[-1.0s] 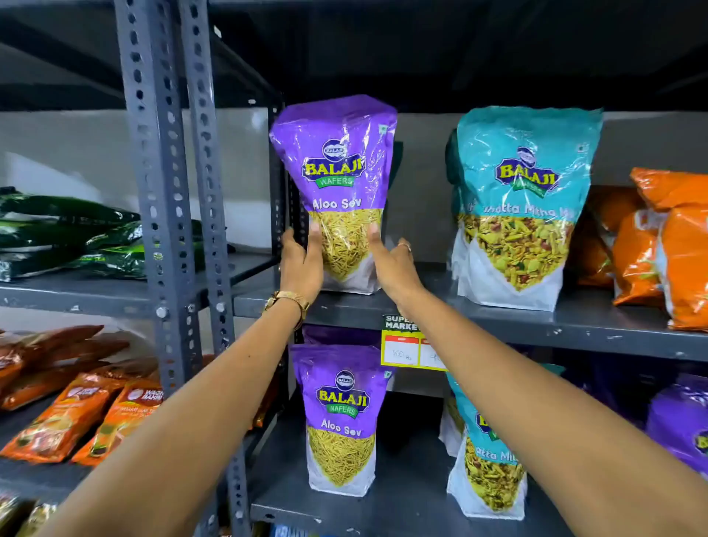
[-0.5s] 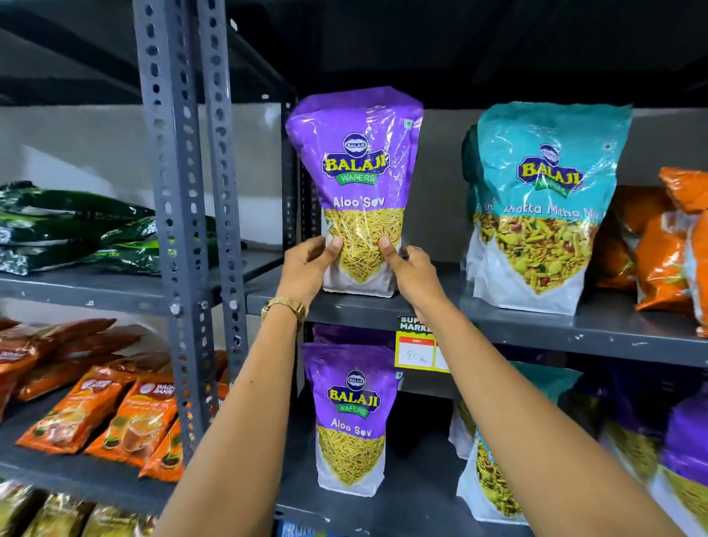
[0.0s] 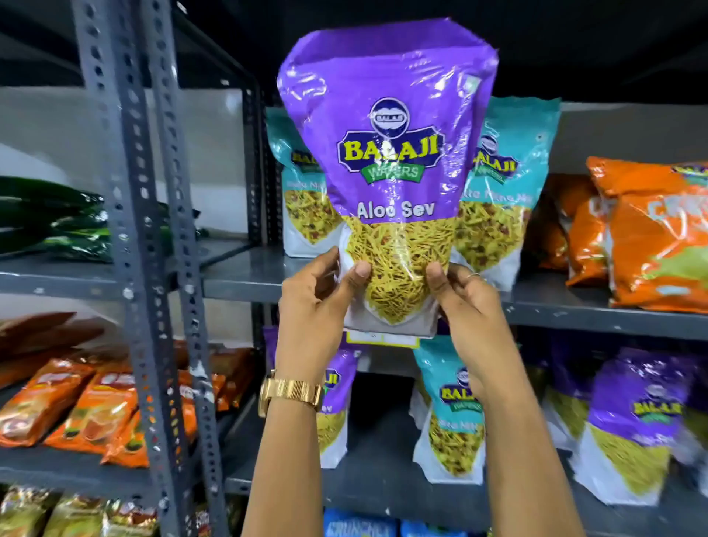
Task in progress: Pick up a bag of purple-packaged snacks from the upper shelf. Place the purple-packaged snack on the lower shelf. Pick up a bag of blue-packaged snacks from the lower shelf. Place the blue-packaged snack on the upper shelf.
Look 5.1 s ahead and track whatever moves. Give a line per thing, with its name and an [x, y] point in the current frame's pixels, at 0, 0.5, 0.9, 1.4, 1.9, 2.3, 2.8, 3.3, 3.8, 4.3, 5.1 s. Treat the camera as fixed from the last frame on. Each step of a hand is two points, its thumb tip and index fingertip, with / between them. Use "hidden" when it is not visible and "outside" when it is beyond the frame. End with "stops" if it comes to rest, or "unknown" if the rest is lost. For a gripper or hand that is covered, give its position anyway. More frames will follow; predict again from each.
purple Balaji Aloo Sev bag: [391, 183] [599, 355] [600, 441] [560, 422] [566, 415] stops
teal Balaji Khatta Mitha bag: [454, 410] [454, 410] [454, 410] [454, 410] [454, 410] [458, 396] [436, 421] [516, 468] [414, 223] [309, 172] [310, 178]
left hand: [370, 263]/[367, 251] [590, 481]/[544, 404] [591, 514]/[547, 459] [545, 475]/[524, 438] [519, 457]/[513, 447] [470, 452]/[430, 416] [443, 485]/[411, 442] outside/[471, 503] [403, 341]/[370, 287] [287, 226]/[275, 203] [288, 218]/[277, 203]
right hand: [427, 265]/[411, 271] [633, 460]/[616, 431] [610, 522]/[611, 499] [571, 478]/[580, 462] [569, 475]/[576, 481] [481, 429]/[475, 421] [460, 454]/[455, 451] outside [439, 325]/[473, 301] [310, 219]/[329, 207] [307, 215]/[330, 201]

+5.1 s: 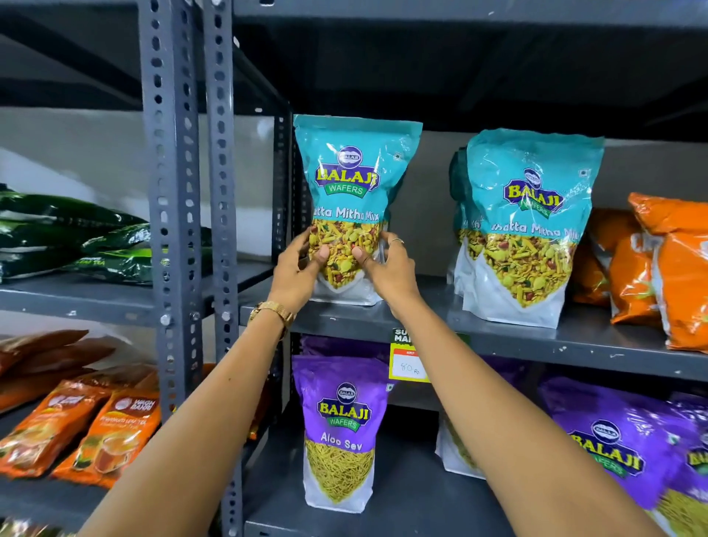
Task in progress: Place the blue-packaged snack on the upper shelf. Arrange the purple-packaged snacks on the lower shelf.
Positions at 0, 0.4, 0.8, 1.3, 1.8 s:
purple Balaji Aloo Sev bag: [611, 448] [611, 448] [611, 448] [603, 463] [512, 454]
left hand: [332, 248]/[318, 232] [386, 287]/[366, 247] [546, 512]/[547, 482] [584, 491]/[568, 482] [523, 507]/[492, 486]
right hand: [352, 246]/[372, 231] [410, 285]/[421, 259] [618, 468]/[640, 449] [618, 524]/[618, 511] [537, 510]/[525, 497]

